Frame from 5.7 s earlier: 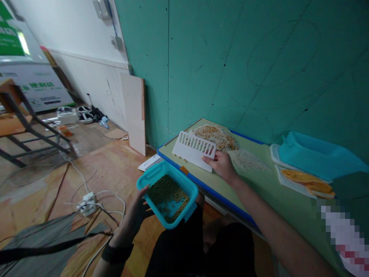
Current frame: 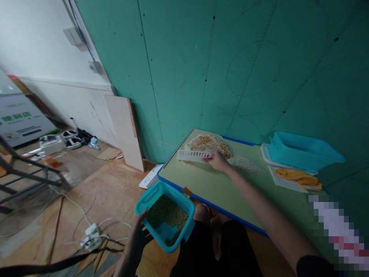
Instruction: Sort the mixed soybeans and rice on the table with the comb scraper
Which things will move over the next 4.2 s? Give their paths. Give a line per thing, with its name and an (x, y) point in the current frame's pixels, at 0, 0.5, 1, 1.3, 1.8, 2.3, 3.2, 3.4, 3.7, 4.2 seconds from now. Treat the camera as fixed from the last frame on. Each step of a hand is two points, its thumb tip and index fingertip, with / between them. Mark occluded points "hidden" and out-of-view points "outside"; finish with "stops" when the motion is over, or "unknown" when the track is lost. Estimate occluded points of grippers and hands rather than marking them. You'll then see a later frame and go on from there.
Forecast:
teal plastic container of beans: hidden (162, 212) (162, 213) (163, 214) (165, 218) (172, 226) (164, 209) (170, 213) (175, 219) (176, 219)
white slotted comb scraper: (194, 156) (195, 158) (185, 154) (185, 159) (215, 168) (222, 192) (180, 185) (198, 164) (195, 161) (194, 162)
right hand: (203, 160)/(202, 158) (203, 162)/(202, 159) (193, 158)/(194, 156) (192, 161)/(194, 161) (223, 175)/(223, 178) (235, 202)/(227, 197) (196, 187)/(189, 186) (206, 172)/(204, 172) (204, 167)/(203, 166) (203, 168)/(202, 167)

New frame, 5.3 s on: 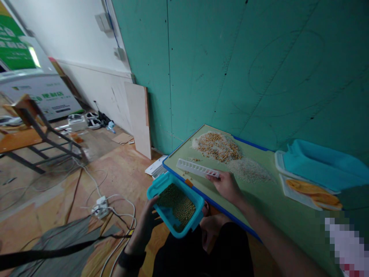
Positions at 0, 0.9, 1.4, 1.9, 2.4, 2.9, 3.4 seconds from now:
teal plastic container of beans: (176, 204) (178, 208) (178, 207) (178, 208) (179, 207) (179, 209) (185, 211)
white slotted comb scraper: hidden (207, 155) (207, 155) (204, 158) (203, 162) (209, 167) (218, 191)
left hand: (157, 195)/(161, 194) (160, 195)/(163, 195) (161, 195)/(164, 195) (161, 194)/(163, 195) (160, 196)/(162, 196) (161, 198)/(163, 197) (167, 200)/(169, 198)

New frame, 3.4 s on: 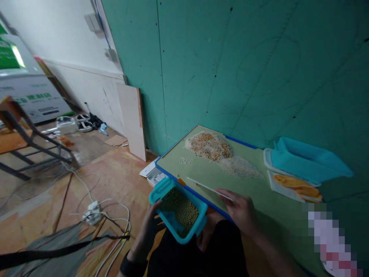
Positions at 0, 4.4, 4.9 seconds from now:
white slotted comb scraper: (209, 189) (235, 164) (228, 159)
right hand: (224, 196)/(215, 191) (245, 174)/(245, 175) (232, 169)/(231, 167)

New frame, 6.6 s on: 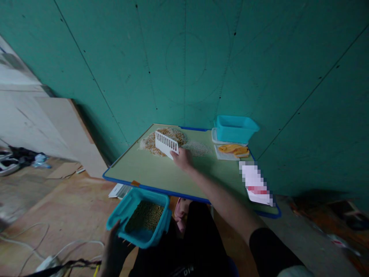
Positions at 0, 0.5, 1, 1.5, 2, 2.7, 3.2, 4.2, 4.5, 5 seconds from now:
teal plastic container of beans: (140, 218) (135, 219) (140, 213) (141, 210) (132, 211) stops
white slotted comb scraper: (167, 145) (168, 144) (166, 145) (163, 143) (161, 144) (157, 145) (155, 144) stops
left hand: (123, 223)/(124, 217) (111, 229)/(109, 219) (116, 214)/(121, 209) (114, 211)/(123, 206) (102, 216)/(112, 208) (105, 212)/(118, 203) (103, 213)/(117, 204) (105, 212)/(118, 206) stops
right hand: (171, 152)/(174, 154) (172, 150)/(174, 152) (171, 150)/(175, 153) (167, 147)/(169, 147) (165, 146)/(168, 147) (162, 148)/(165, 148) (160, 149)/(163, 148) (159, 148)/(160, 148) stops

